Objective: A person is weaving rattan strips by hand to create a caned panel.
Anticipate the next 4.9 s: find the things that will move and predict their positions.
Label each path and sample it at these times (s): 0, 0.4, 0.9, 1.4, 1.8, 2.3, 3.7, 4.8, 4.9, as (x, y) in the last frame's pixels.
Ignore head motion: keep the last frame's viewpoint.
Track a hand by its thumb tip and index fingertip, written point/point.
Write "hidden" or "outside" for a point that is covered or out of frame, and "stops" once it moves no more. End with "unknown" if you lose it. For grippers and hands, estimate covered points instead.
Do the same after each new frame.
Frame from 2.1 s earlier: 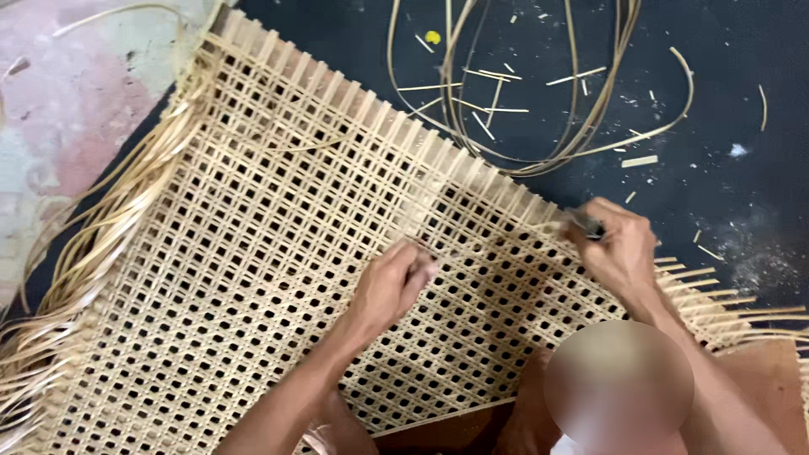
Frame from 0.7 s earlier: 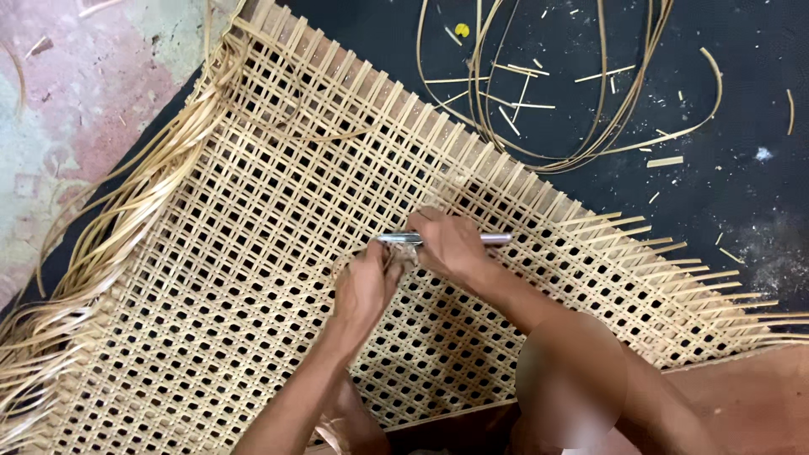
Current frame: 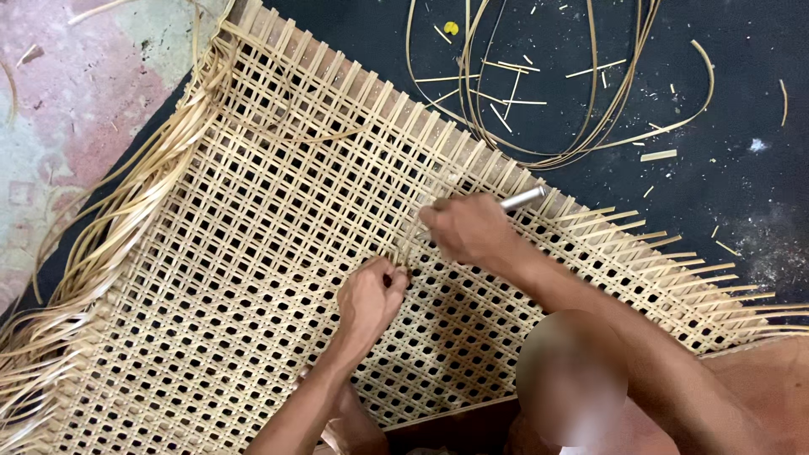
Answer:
pointed metal weaving tool: (490, 209) (488, 202) (457, 231) (481, 225) (537, 213) (509, 198) (520, 194) (573, 230) (569, 229)
thin rattan strip: (411, 253) (411, 247) (409, 248) (453, 236) (443, 237) (428, 234) (450, 252) (513, 234) (482, 243)
left hand: (401, 275)/(397, 291) (399, 270)/(405, 285) (404, 258)/(395, 255) (431, 259)/(438, 235) (427, 262)/(427, 246) (431, 251)/(418, 230) (397, 308)/(398, 316) (488, 256)/(482, 264) (453, 261)/(451, 282)
right hand: (443, 229)/(447, 228) (436, 236)/(440, 230) (432, 243)/(435, 231) (478, 250)/(481, 233) (477, 223)/(476, 222) (462, 228)/(465, 230) (492, 216)/(495, 210) (532, 224)/(535, 218) (507, 226)/(523, 218)

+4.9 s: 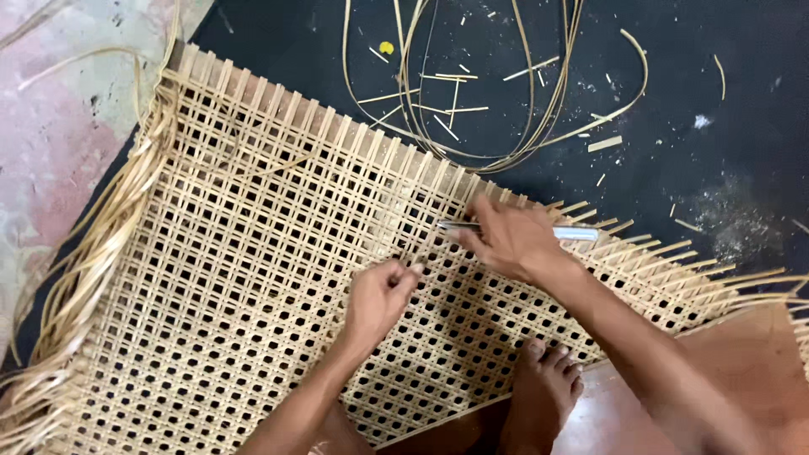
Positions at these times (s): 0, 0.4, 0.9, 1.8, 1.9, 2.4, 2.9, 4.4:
pointed metal weaving tool: (518, 230) (496, 198) (495, 188) (517, 209) (523, 226) (475, 168) (470, 224) (529, 206)
thin rattan strip: (436, 254) (420, 263) (422, 250) (482, 230) (454, 241) (429, 248) (437, 238) (470, 224)
left hand: (411, 276)/(411, 296) (417, 293)/(419, 314) (410, 272)/(417, 291) (458, 253)/(459, 256) (441, 266)/(427, 280) (427, 275)/(430, 290) (431, 258)/(429, 257) (459, 237)/(453, 249)
right hand: (456, 235)/(475, 224) (439, 226)/(443, 227) (453, 229)/(457, 226) (499, 222)/(502, 217) (473, 240)/(486, 216) (445, 219)/(451, 222) (447, 234)/(450, 224) (477, 223)/(492, 204)

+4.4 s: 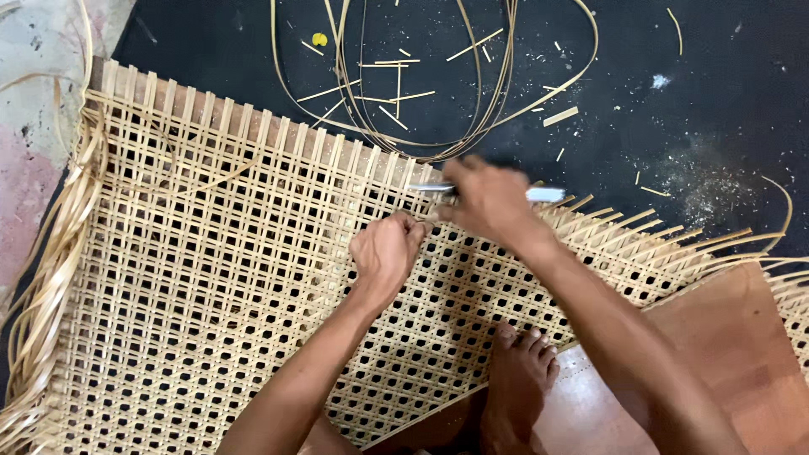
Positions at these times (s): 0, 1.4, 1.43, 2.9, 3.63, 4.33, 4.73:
pointed metal weaving tool: (488, 192) (508, 153) (508, 153) (539, 190) (487, 119) (333, 324) (271, 266)
thin rattan strip: (431, 217) (449, 211) (449, 211) (481, 198) hidden hidden hidden
left hand: (421, 232)/(418, 245) (436, 226)/(424, 223) (436, 226)/(425, 223) (378, 217)/(370, 199) (343, 353)/(341, 332) (206, 330)/(240, 306) outside
right hand: (438, 215)/(451, 194) (477, 190)/(479, 183) (477, 190)/(479, 183) (500, 197)/(508, 194) (464, 128)/(444, 118) (325, 342)/(308, 343) (264, 287)/(250, 280)

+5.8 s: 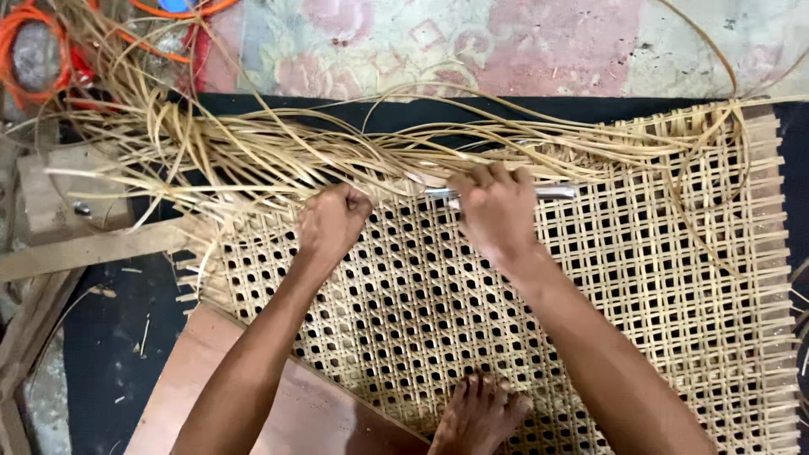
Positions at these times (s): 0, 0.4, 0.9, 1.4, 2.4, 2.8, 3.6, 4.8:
pointed metal weaving tool: (501, 192) (486, 199) (487, 196) (497, 206) (494, 234) (443, 207) (466, 221) (471, 220)
thin rattan strip: (402, 197) (398, 202) (402, 199) (406, 197) (413, 197) (406, 190) (429, 211) (424, 210)
left hand: (368, 211)/(365, 218) (367, 211)/(364, 217) (379, 206)/(377, 213) (378, 199)/(375, 207) (384, 196)/(385, 197) (388, 199)/(395, 201) (399, 213)/(405, 204) (407, 220)/(410, 202)
right hand: (462, 194)/(452, 191) (453, 203)/(447, 188) (451, 200)/(447, 190) (459, 216)/(452, 204) (465, 219)/(471, 211) (417, 203)/(428, 196) (448, 229)/(457, 248) (437, 212)/(453, 203)

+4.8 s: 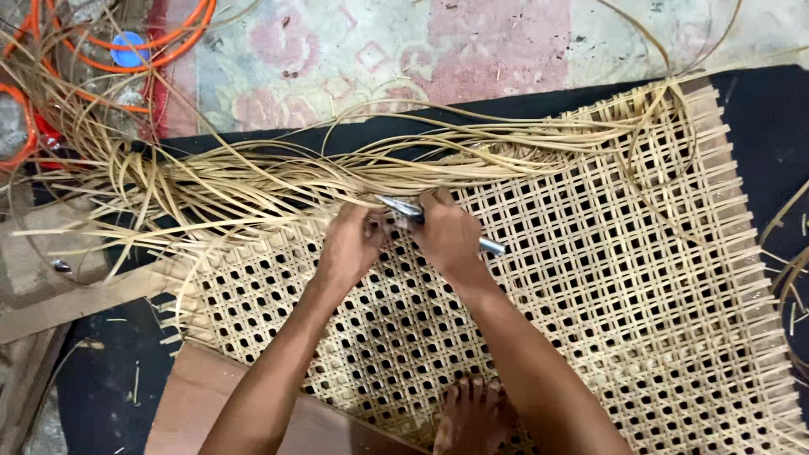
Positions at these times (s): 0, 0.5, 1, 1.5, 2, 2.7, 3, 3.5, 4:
pointed metal weaving tool: (440, 224) (449, 223) (537, 284) (480, 209) (505, 225) (554, 283) (614, 297) outside outside
thin rattan strip: (392, 220) (353, 214) (500, 286) (404, 227) (420, 223) (484, 264) (551, 292) hidden hidden
left hand: (376, 232)/(377, 214) (283, 230)/(289, 233) (472, 279)/(467, 275) (383, 253)/(379, 263) (389, 243)/(389, 251) (432, 227)/(433, 216) (502, 290)/(506, 285) (481, 327)/(486, 320) (489, 320)/(493, 307)
right hand: (406, 221)/(420, 209) (432, 221)/(435, 209) (518, 304)/(527, 290) (447, 231)/(441, 226) (459, 217)/(464, 213) (538, 304)/(539, 304) (597, 308)/(605, 306) (791, 332)/(807, 328) outside

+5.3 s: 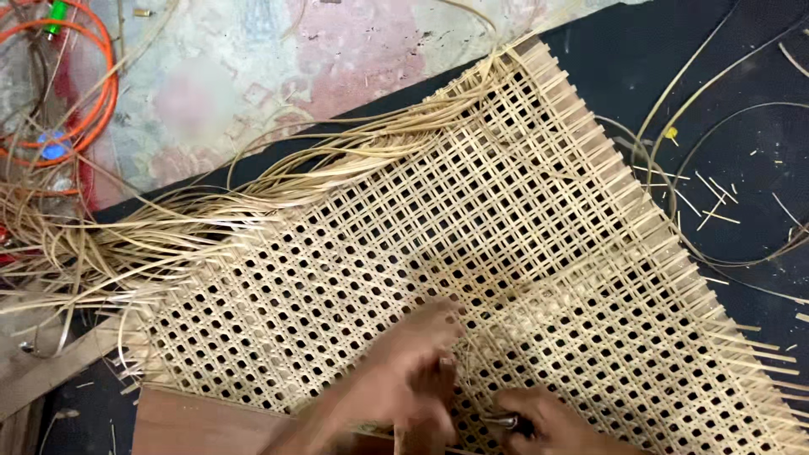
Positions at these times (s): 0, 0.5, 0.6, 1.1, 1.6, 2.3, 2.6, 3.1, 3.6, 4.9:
pointed metal weaving tool: (508, 421) (552, 318) (506, 337) (424, 379) (414, 403) (409, 211) (401, 206) (383, 226) (471, 271) (409, 238)
long rattan strip: (470, 367) (401, 383) (404, 405) (354, 411) (344, 408) (340, 391) stops
left hand: (462, 421)/(470, 330) (324, 404)/(348, 403) (444, 368)/(435, 356) (360, 266)/(373, 235) (330, 255)/(336, 258) (311, 255)/(316, 264) (318, 249)/(325, 252) (334, 226)/(327, 218) (413, 292)/(424, 286) (360, 256)/(361, 249)
right hand: (483, 391)/(475, 399) (540, 331)/(534, 333) (492, 354)/(487, 349) (413, 398)/(406, 392) (419, 416)/(394, 407) (383, 219)/(380, 219) (368, 226)/(366, 223) (364, 229)/(376, 230) (449, 289)/(459, 286) (391, 246)/(399, 235)

